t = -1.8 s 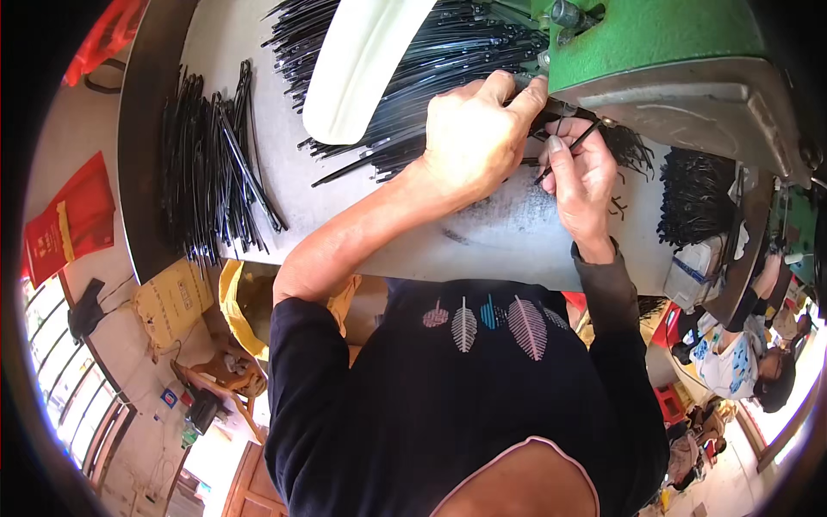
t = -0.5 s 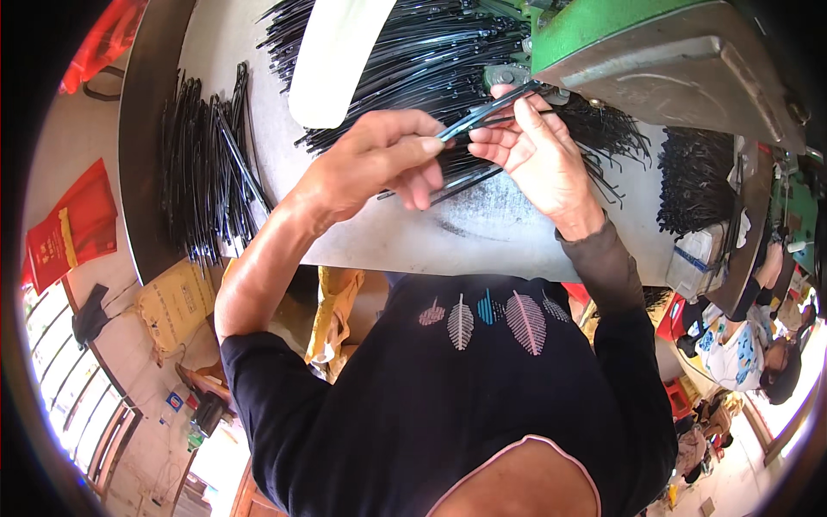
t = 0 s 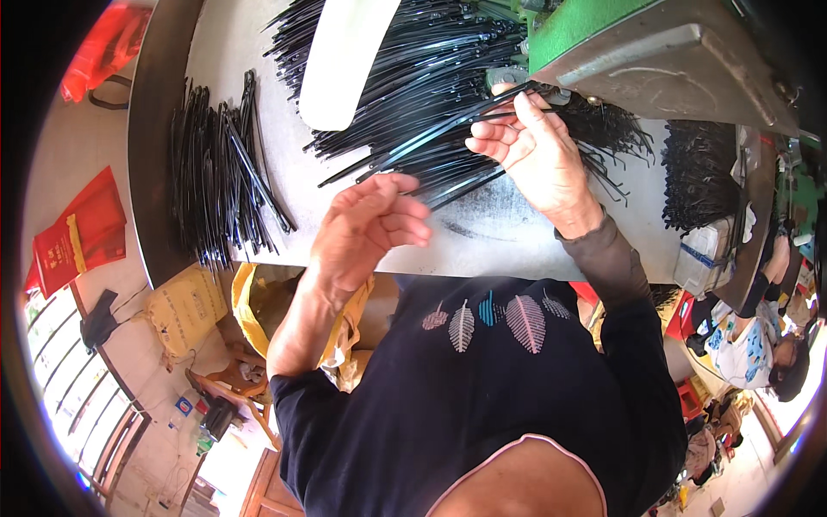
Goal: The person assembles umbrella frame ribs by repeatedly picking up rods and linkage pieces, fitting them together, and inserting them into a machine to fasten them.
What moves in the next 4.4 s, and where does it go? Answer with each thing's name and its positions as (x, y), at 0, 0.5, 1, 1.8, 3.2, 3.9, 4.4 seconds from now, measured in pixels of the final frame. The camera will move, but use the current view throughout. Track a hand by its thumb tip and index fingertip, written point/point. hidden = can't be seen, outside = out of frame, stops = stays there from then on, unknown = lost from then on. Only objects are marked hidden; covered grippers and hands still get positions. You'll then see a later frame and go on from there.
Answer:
long black umbrella rib: (439, 129) (433, 128) (502, 77) (514, 73) (540, 137) (511, 161) (494, 165)
short black linkage rod: (514, 114) (514, 113) (558, 97) (566, 93) hidden hidden hidden
left hand: (382, 182)/(412, 183) (399, 155)/(420, 140) (480, 67)/(502, 72) (497, 59)/(511, 84) (516, 110)/(527, 113) (527, 116)/(532, 124) (527, 112)/(525, 101)
right hand: (530, 97)/(494, 93) (531, 98)/(495, 91) (606, 108)/(582, 102) (610, 107)/(590, 96) (696, 155)/(703, 140) (547, 122)/(541, 121) (552, 107)/(539, 112)

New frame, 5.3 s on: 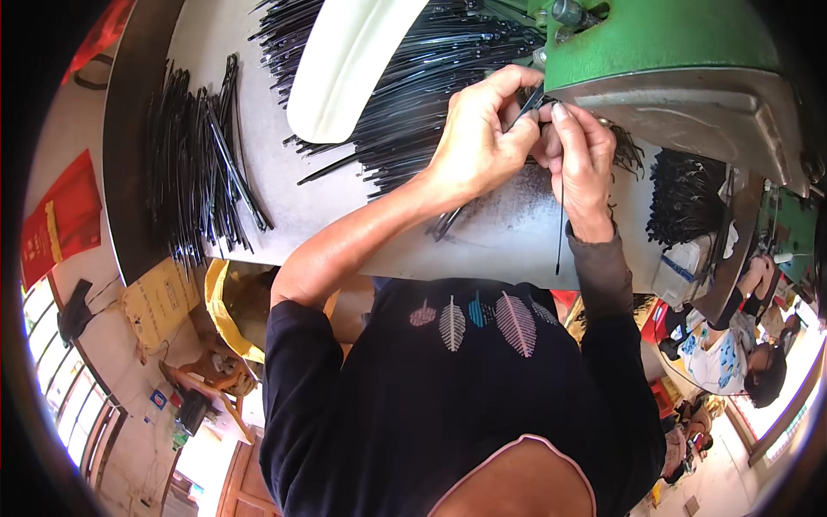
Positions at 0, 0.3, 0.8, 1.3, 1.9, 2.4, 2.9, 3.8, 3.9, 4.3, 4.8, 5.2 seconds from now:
long black umbrella rib: (488, 165) (477, 165) (494, 174) (500, 170) (504, 171) (452, 171) (256, 185) stops
thin black wire rib tip: (562, 194) (583, 193) (518, 204) (527, 203) (532, 209) hidden hidden hidden hidden hidden hidden hidden
short black linkage rod: hidden hidden hidden hidden hidden hidden (427, 205) (456, 144) (494, 113) (506, 103) (508, 105) (518, 100)
thin hooked wire: hidden hidden hidden hidden hidden hidden (547, 161) (533, 157) (524, 149) (536, 131) (541, 130) (554, 121)
left hand: (529, 120)/(537, 91) (525, 116)/(531, 90) (536, 119)/(535, 90) (544, 104)/(539, 84) (547, 103)/(534, 95) (500, 91)/(488, 88) (448, 205)/(448, 196) (471, 155)/(476, 139) (482, 121)/(498, 106) (503, 111)/(513, 98) (498, 115)/(515, 100) (511, 110)/(521, 105)
right hand: (554, 110)/(538, 119) (567, 100)/(551, 133) (526, 149)/(498, 189) (541, 133)/(510, 170) (548, 134)/(516, 177) (519, 210)/(515, 201) (544, 173)/(548, 167) (534, 166)/(531, 159) (524, 160)/(521, 153) (532, 136)/(530, 125) (536, 135)/(528, 127) (547, 123)/(537, 117)

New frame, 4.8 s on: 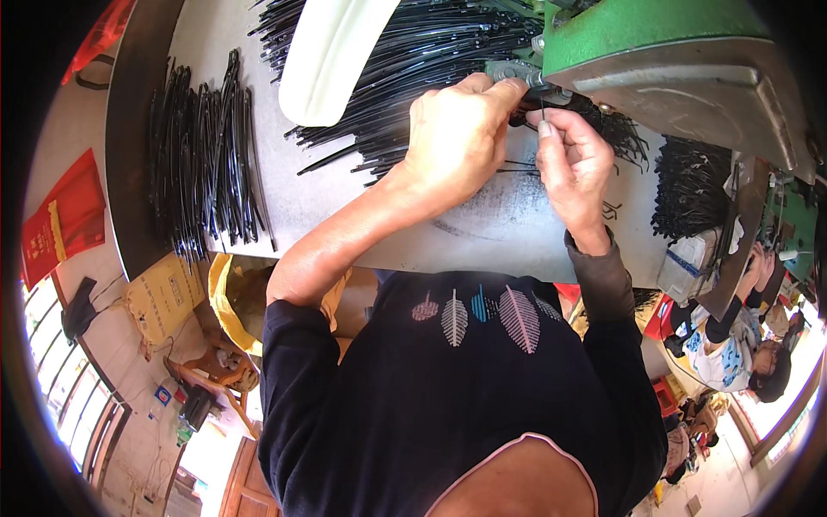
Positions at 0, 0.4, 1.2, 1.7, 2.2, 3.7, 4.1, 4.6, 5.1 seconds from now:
short black linkage rod: (510, 96) (520, 91) (461, 192) (505, 234) (549, 142) (526, 139) (515, 132) (514, 126) (560, 93)
thin hooked wire: (544, 121) (557, 112) (433, 189) (488, 154) (539, 125) hidden hidden hidden hidden
long black umbrella rib: hidden hidden (395, 71) (415, 95) (427, 129) (447, 140) (450, 132) (449, 132) (515, 73)
left hand: (500, 106)/(517, 90) (514, 101)/(523, 96) (449, 42)/(445, 25) (490, 55)/(504, 41) (498, 104)/(513, 84) (473, 131)/(463, 149) (462, 126)/(459, 146) (395, 107)/(405, 127) (490, 52)/(506, 54)
right hand: (539, 126)/(531, 118) (550, 114)/(539, 108) (460, 185)/(457, 181) (508, 232)/(505, 225) (533, 134)/(530, 121) (548, 124)/(521, 119) (535, 118)/(504, 110) (536, 108)/(495, 96) (615, 112)/(595, 94)

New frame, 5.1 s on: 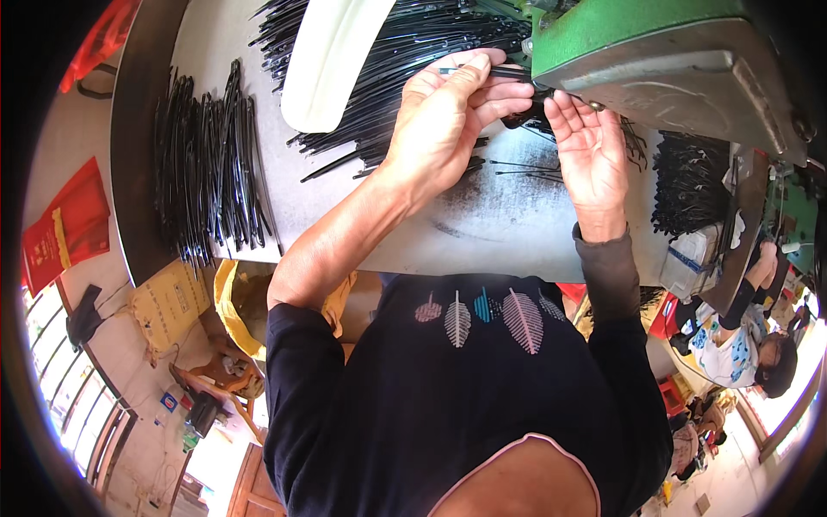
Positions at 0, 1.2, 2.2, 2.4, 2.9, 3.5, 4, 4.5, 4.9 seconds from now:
long black umbrella rib: (510, 75) (514, 71) (512, 75) (511, 81) (527, 112) (521, 195) (482, 168) stops
thin black wire rib tip: hidden hidden hidden hidden hidden hidden (563, 153) (565, 196) (562, 191)
left hand: (485, 56)/(501, 57) (487, 53)/(498, 65) (482, 60)/(498, 68) (481, 57)/(495, 65) (495, 84)/(510, 97) (509, 136)/(512, 145) (486, 109)/(485, 122) (523, 112)/(522, 115) (517, 114)/(522, 89)
right hand: (611, 110)/(590, 93) (608, 106)/(589, 95) (605, 105)/(586, 102) (603, 112)/(591, 105) (684, 166)/(692, 155) (674, 156)/(680, 144) (521, 143)/(517, 128) (538, 111)/(534, 117) (538, 104)/(532, 111)

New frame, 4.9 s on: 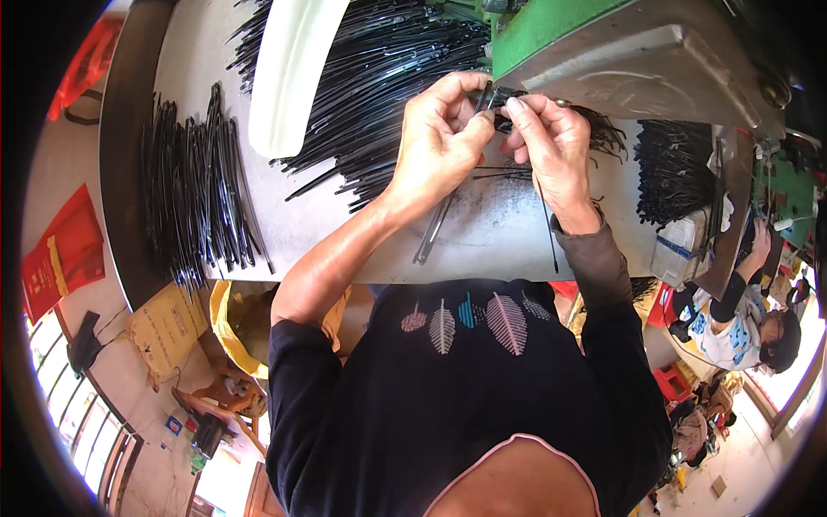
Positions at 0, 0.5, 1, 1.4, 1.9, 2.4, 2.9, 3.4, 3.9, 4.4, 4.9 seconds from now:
long black umbrella rib: (455, 178) (462, 171) (465, 169) (465, 170) (474, 172) (480, 172) (483, 163) (484, 169) (246, 199) stops
thin black wire rib tip: (540, 191) (544, 189) (535, 185) (562, 187) (497, 199) (501, 202) (504, 201) (504, 210) hidden hidden hidden
short black linkage rod: hidden hidden hidden hidden hidden hidden hidden hidden hidden (422, 203) (456, 118)
thin hooked wire: hidden hidden hidden hidden hidden hidden hidden hidden hidden (518, 161) (520, 132)
left hand: (489, 118)/(493, 93) (500, 110)/(507, 87) (501, 112)/(506, 88) (502, 110)/(507, 88) (510, 113)/(506, 80) (513, 113)/(507, 85) (518, 93)/(510, 74) (515, 97)/(505, 87) (270, 161)/(256, 134) (425, 207)/(429, 197) (453, 134)/(453, 118)
right hand: (509, 107)/(504, 114) (530, 99)/(514, 106) (526, 101)/(512, 107) (539, 90)/(530, 125) (497, 151)/(486, 188) (502, 151)/(489, 182) (514, 127)/(491, 161) (517, 129)/(494, 163) (513, 175)/(510, 170) (514, 164)/(518, 159) (513, 136)/(516, 129)

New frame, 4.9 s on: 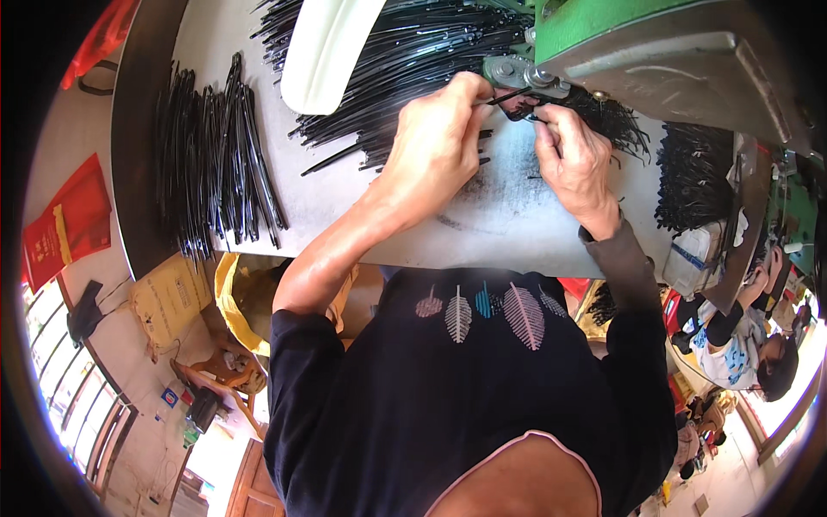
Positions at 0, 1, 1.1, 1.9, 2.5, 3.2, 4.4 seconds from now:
short black linkage rod: (488, 102) (507, 91) (506, 91) (524, 86) (498, 149) (542, 215) (559, 130)
thin hooked wire: (549, 124) (530, 133) (530, 133) (544, 140) (481, 146) hidden (538, 116)
long black umbrella rib: hidden hidden hidden hidden (393, 84) (415, 121) (422, 123)
left hand: (484, 118)/(485, 101) (500, 100)/(506, 85) (500, 100)/(506, 85) (513, 106)/(520, 77) (437, 57)/(447, 32) (480, 109)/(504, 73) (516, 106)/(530, 69)
right hand: (542, 128)/(546, 120) (533, 107)/(531, 105) (533, 106)/(530, 105) (553, 92)/(539, 89) (499, 132)/(485, 148) (515, 203)/(512, 198) (546, 115)/(541, 104)

